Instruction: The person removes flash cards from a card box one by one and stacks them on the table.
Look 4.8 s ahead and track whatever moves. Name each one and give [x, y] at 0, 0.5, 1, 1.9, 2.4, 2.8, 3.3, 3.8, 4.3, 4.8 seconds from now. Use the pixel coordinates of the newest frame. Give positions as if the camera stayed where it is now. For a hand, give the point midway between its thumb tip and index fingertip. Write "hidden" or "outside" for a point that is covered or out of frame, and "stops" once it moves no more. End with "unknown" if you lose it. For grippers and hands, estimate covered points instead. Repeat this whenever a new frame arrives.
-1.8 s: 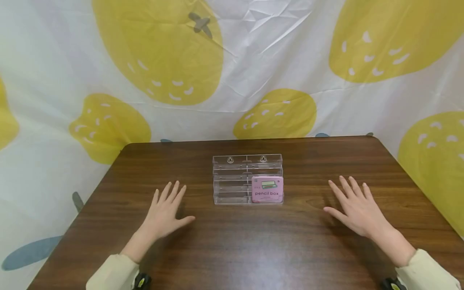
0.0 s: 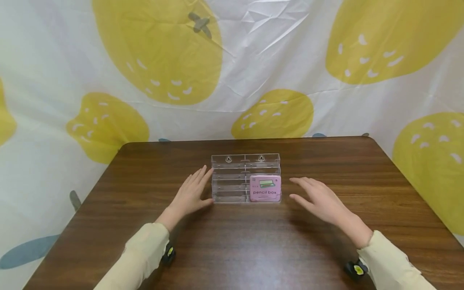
pink pencil box flash card: [265, 188] [265, 188] [265, 188] [266, 187] [266, 183] [268, 177] [276, 180] [288, 195] [291, 206] [295, 220]
right hand: [290, 184] [279, 183] [276, 180] [272, 178] [274, 170] [277, 166] [284, 169] [295, 182] [299, 190] [301, 203]

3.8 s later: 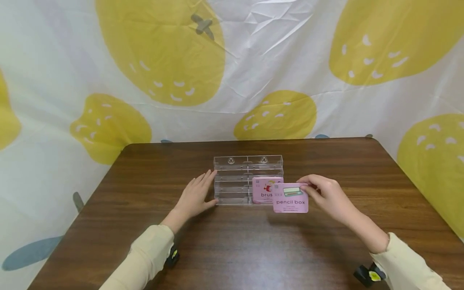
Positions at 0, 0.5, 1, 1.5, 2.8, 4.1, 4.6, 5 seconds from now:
pink pencil box flash card: [291, 197] [294, 208] [298, 223] [300, 234] [300, 239] stops
right hand: [298, 184] [302, 192] [304, 205] [305, 215] [303, 222] [304, 212] [298, 195] [288, 188]

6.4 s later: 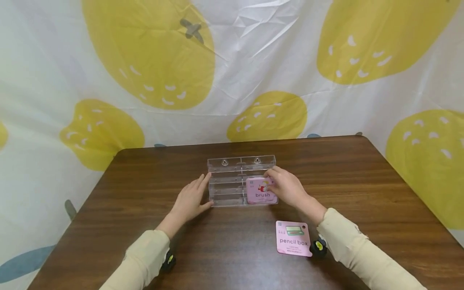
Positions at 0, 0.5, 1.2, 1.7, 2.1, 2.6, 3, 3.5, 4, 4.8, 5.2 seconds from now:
pink brush flash card: [262, 190] [261, 188] [264, 178] [266, 178] [271, 187] [281, 197] [289, 207] [290, 216] [293, 223] [295, 234] [293, 236]
right hand: [267, 180] [268, 176] [271, 167] [273, 167] [277, 172] [284, 180] [289, 188] [291, 196] [294, 202] [297, 213] [295, 216]

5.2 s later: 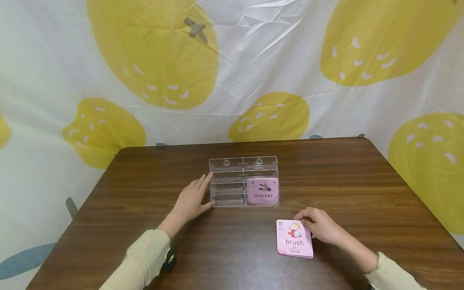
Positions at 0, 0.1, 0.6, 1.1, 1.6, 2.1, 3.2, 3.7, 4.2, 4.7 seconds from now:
pink marker flash card: [263, 191] [263, 191] [263, 191] [263, 191] [263, 191] [263, 191] [263, 192] [263, 189] [264, 186] [263, 181]
right hand: [296, 217] [296, 217] [295, 217] [299, 210] [294, 197] [281, 186] [269, 180] [272, 179] [272, 174] [271, 171]

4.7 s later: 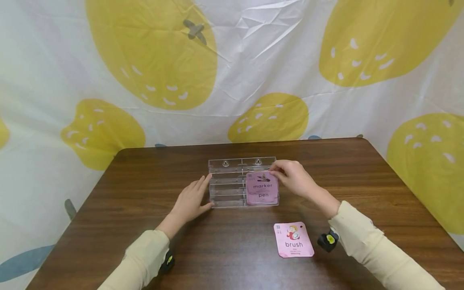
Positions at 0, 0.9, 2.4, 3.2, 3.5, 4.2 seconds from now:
pink marker flash card: [262, 182] [268, 198] [287, 224] [292, 236] stops
right hand: [271, 171] [275, 180] [294, 205] [297, 217] stops

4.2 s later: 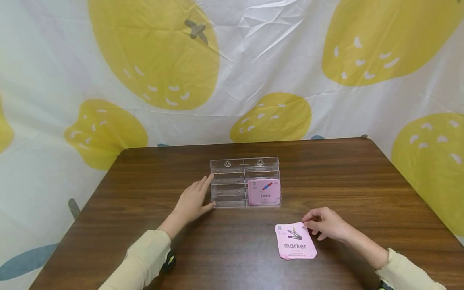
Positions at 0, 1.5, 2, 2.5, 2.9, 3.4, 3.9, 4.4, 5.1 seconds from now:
right hand: [301, 220] [289, 192] [280, 183] [276, 180] [275, 181] [276, 180] [277, 180] [277, 175] [275, 169]

